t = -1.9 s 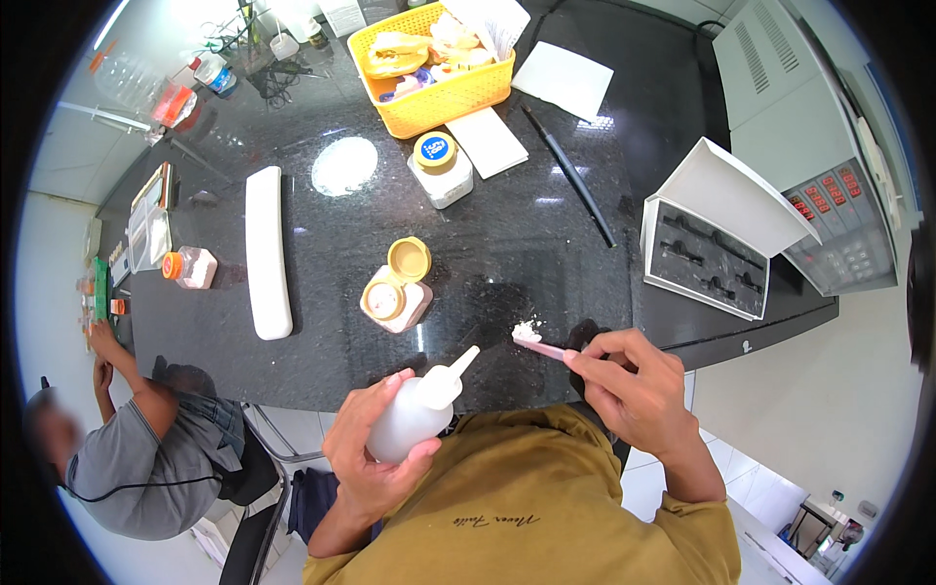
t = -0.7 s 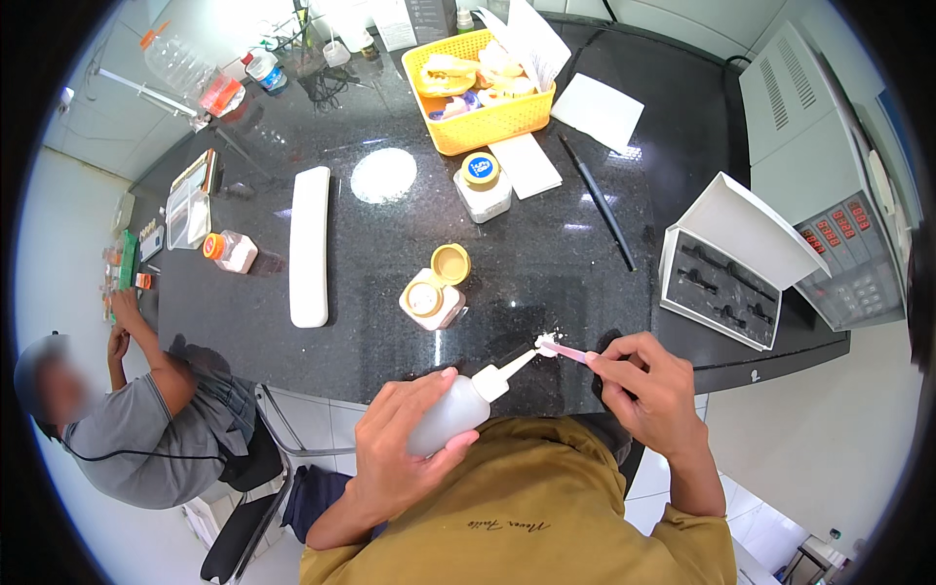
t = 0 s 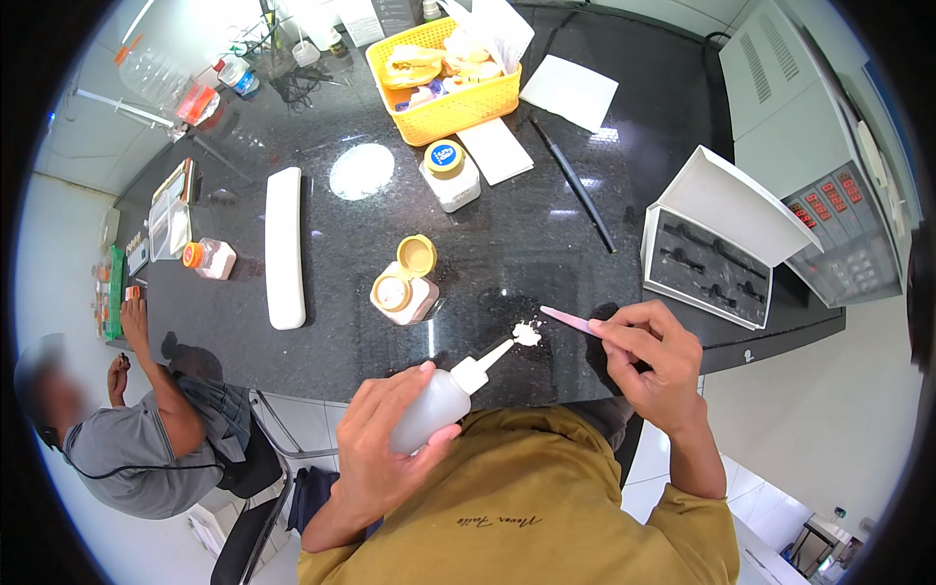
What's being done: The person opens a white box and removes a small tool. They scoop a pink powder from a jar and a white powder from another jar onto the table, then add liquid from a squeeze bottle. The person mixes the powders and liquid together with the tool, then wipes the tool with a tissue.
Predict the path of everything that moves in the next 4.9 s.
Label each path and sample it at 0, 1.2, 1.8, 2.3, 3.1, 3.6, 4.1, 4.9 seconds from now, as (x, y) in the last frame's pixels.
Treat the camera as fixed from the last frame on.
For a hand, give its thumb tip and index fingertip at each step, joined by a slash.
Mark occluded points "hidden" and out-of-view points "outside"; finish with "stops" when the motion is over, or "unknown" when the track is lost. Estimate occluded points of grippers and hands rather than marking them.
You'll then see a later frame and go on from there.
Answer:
white squeeze bottle: (433, 407) (331, 354) stops
pink and purple spatula: (598, 331) (535, 349) (590, 338) (585, 341) (586, 364) (582, 326) (592, 337) (596, 295)
left hand: (447, 429)/(431, 370) (359, 367)/(292, 328) (368, 358)/(281, 327) (352, 433)/(256, 436) (476, 410)/(469, 389) (467, 386)/(471, 373) (475, 387)/(482, 370) (477, 387)/(494, 369)
right hand: (610, 342)/(595, 325) (551, 366)/(529, 346) (601, 350)/(584, 334) (596, 352)/(571, 341) (592, 379)/(579, 356) (596, 339)/(576, 326) (606, 346)/(584, 336) (599, 310)/(593, 287)

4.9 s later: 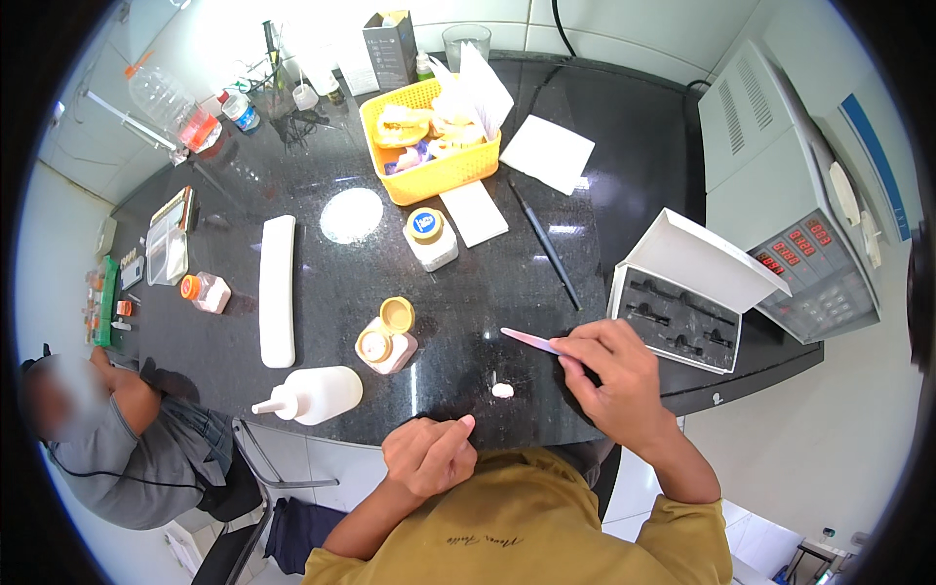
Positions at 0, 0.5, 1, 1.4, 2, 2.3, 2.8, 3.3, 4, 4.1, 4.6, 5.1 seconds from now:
pink and purple spatula: (560, 350) (526, 335) (526, 335) (526, 335) (526, 335) (526, 335) (526, 335) (526, 335) (530, 225) (514, 226) (528, 272) (504, 244)
folded white tissue: (547, 154) (545, 141) (503, 371) (496, 384) (578, 180) stops
pink powder jar with open gold lid: (385, 345) (385, 345) (385, 345) (385, 345) (385, 345) (381, 343) (356, 295) stops
white powder jar with blue-labelled gold lid: (430, 238) (430, 238) (430, 238) (430, 238) (430, 238) (430, 238) (523, 250) (508, 454) (445, 362) stops
left hand: (450, 430)/(466, 414) (434, 424)/(446, 407) (446, 429)/(457, 416) (446, 427)/(456, 410) (431, 438)/(436, 422) (446, 404)/(441, 368) (478, 393)/(460, 327) (521, 469)/(508, 416) (469, 382)/(426, 340) stops
right hand: (565, 362)/(558, 341) (545, 168)/(564, 165) (548, 401)/(526, 365) (544, 408)/(523, 373) (581, 243)/(579, 201) (459, 251)/(442, 203) (538, 257)/(539, 220) (517, 434)/(502, 397) (543, 246)/(540, 227) (534, 252)/(526, 223) (554, 298)/(540, 256) (523, 276)/(510, 240)

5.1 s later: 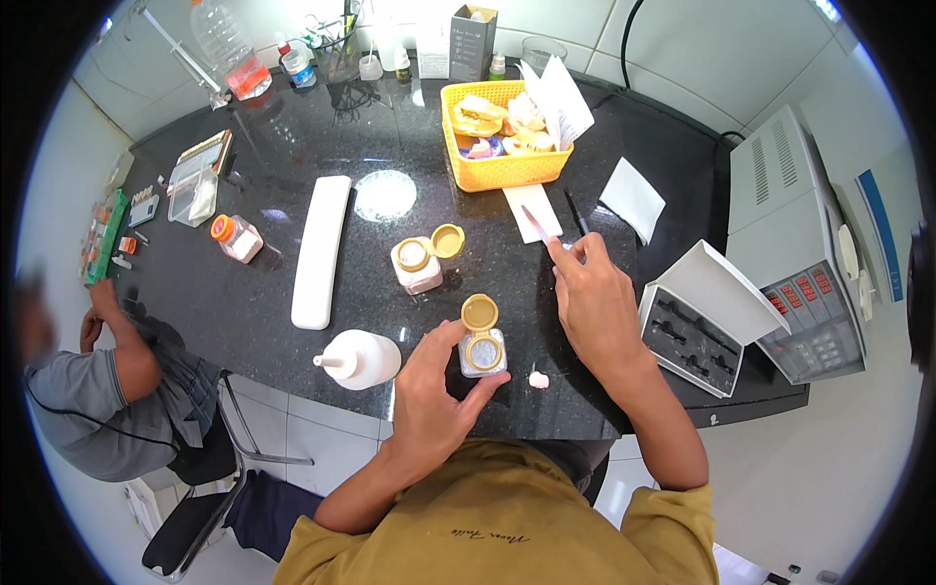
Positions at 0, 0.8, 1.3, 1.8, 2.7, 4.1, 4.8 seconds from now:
pink and purple spatula: (554, 246) (537, 469) (624, 374) (602, 371) (559, 397) (566, 397) (573, 395)
white powder jar with blue-labelled gold lid: (483, 352) (476, 345) (472, 349) (478, 371) (513, 398) (518, 398) (521, 396)
left hand: (502, 374)/(470, 327) (502, 481)/(512, 462) (482, 377)/(449, 320) (497, 394)/(463, 340) (519, 427)/(491, 364) (522, 426)/(499, 359) (525, 422)/(503, 359)
right hand: (564, 279)/(557, 244) (581, 473)/(566, 461) (635, 382)/(639, 365) (621, 389)/(617, 364) (582, 406)/(586, 393) (595, 408)/(594, 394) (606, 401)/(606, 390)

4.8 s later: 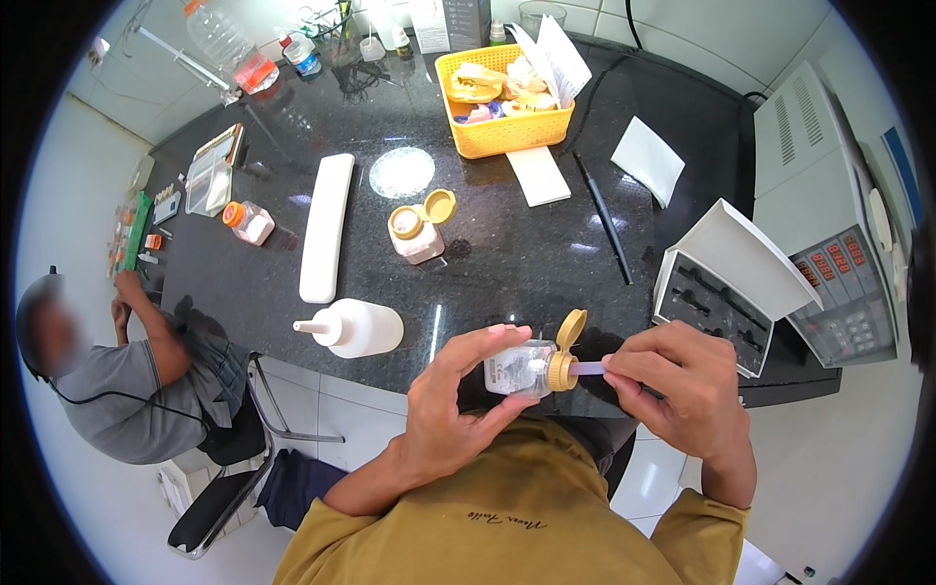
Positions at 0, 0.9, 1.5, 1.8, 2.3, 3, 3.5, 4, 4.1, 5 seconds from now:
pink and purple spatula: (581, 369) (646, 357) (644, 350) (613, 344) (567, 341) (643, 337) (635, 344) (643, 326) (621, 280) (503, 203)
white powder jar with blue-labelled gold lid: (528, 369) (502, 355) (497, 308) (516, 331) (525, 336) (517, 315) (497, 297) (487, 284) (488, 281) (505, 272)
left hand: (532, 397)/(501, 328) (509, 380)/(479, 318) (508, 335)/(482, 286) (517, 353)/(499, 290) (528, 359)/(492, 282) (510, 343)/(485, 263) (505, 326)/(468, 248) (492, 314)/(472, 250) (496, 306)/(477, 245) (509, 300)/(496, 242)
right hand: (617, 377)/(615, 364) (655, 363)/(660, 351) (650, 360)/(655, 352) (636, 363)/(629, 343) (601, 353)/(594, 336) (653, 347)/(659, 332) (641, 353)/(644, 345) (641, 338)/(650, 321) (605, 310)/(610, 286) (498, 229)/(512, 244)

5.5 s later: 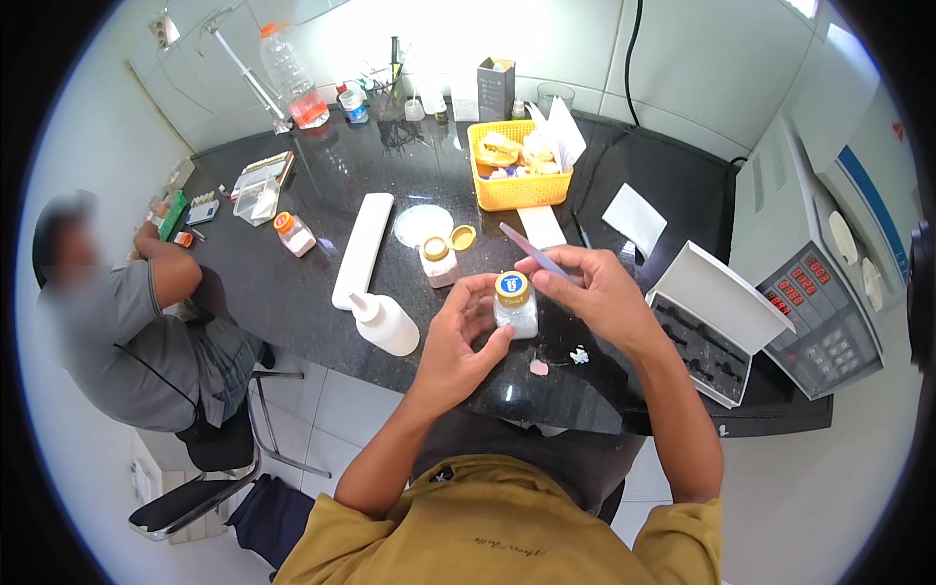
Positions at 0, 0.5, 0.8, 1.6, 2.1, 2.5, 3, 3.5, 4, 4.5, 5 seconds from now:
white squeeze bottle: (386, 325) (386, 325) (386, 325) (386, 325) (386, 325) (407, 343) (498, 403) (515, 401) (505, 399) (426, 318) (429, 309)
pink and purple spatula: (538, 256) (550, 246) (550, 243) (545, 284) (530, 236) (645, 288) (676, 370) (668, 376) (631, 381) (612, 378) (618, 383)
white powder jar with blue-labelled gold lid: (515, 306) (522, 303) (528, 301) (518, 306) (512, 259) stops
left hand: (508, 328)/(502, 278) (488, 290)/(529, 274) (491, 281)/(539, 273) (481, 283)/(522, 273) (411, 363)/(336, 327) (432, 370)/(393, 321) (503, 431)/(499, 363) (515, 433)/(511, 367) (505, 423)/(494, 364) (439, 336)/(403, 295) (444, 327)/(403, 290)
right hand: (531, 278)/(521, 272) (538, 274)/(522, 251) (537, 273)/(527, 251) (531, 326)/(524, 272) (519, 262)/(522, 230) (649, 304)/(638, 289) (676, 378)/(675, 352) (666, 386)/(666, 361) (634, 387)/(629, 362) (623, 389)/(613, 369) (623, 392)/(613, 372)

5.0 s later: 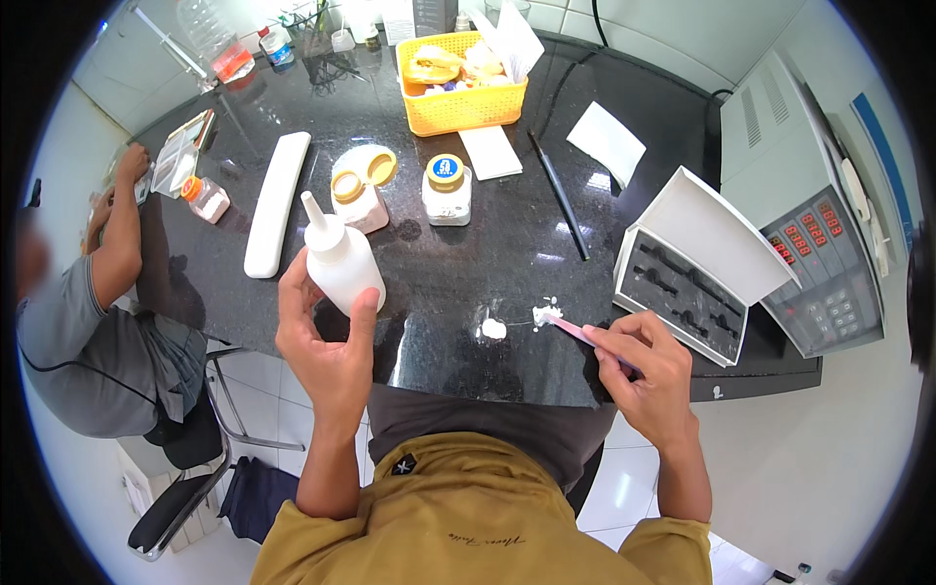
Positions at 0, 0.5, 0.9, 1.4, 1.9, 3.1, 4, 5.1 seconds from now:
white squeeze bottle: (345, 268) (344, 268) (342, 269) (343, 269) (344, 268) (343, 269) (364, 354) (334, 375)
left hand: (370, 287)/(317, 247) (370, 291)/(315, 252) (370, 292)/(314, 252) (371, 291)/(314, 252) (374, 293)/(316, 253) (376, 296)/(316, 257) (391, 387)/(334, 318) (371, 410)/(299, 338)

